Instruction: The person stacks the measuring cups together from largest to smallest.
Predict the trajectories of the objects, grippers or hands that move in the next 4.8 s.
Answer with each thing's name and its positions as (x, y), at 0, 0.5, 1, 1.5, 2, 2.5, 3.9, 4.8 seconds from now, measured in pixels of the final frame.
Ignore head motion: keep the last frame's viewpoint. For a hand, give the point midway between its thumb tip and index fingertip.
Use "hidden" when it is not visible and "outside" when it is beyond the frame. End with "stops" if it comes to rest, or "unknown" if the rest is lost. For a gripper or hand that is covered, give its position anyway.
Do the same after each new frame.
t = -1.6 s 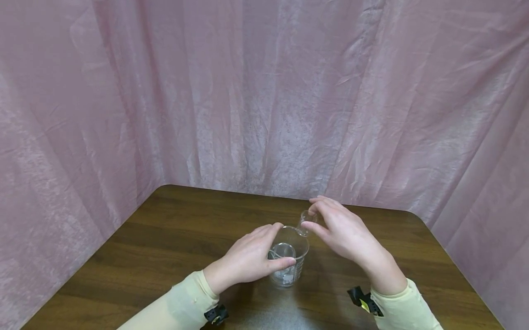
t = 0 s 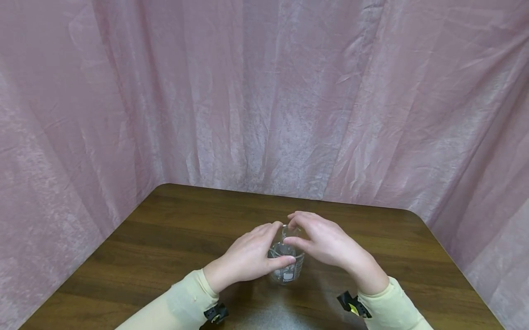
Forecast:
small clear measuring cup: (290, 238) (288, 242) (288, 243) (287, 246) (285, 248) stops
right hand: (285, 236) (283, 240) (282, 240) (283, 243) (283, 246) stops

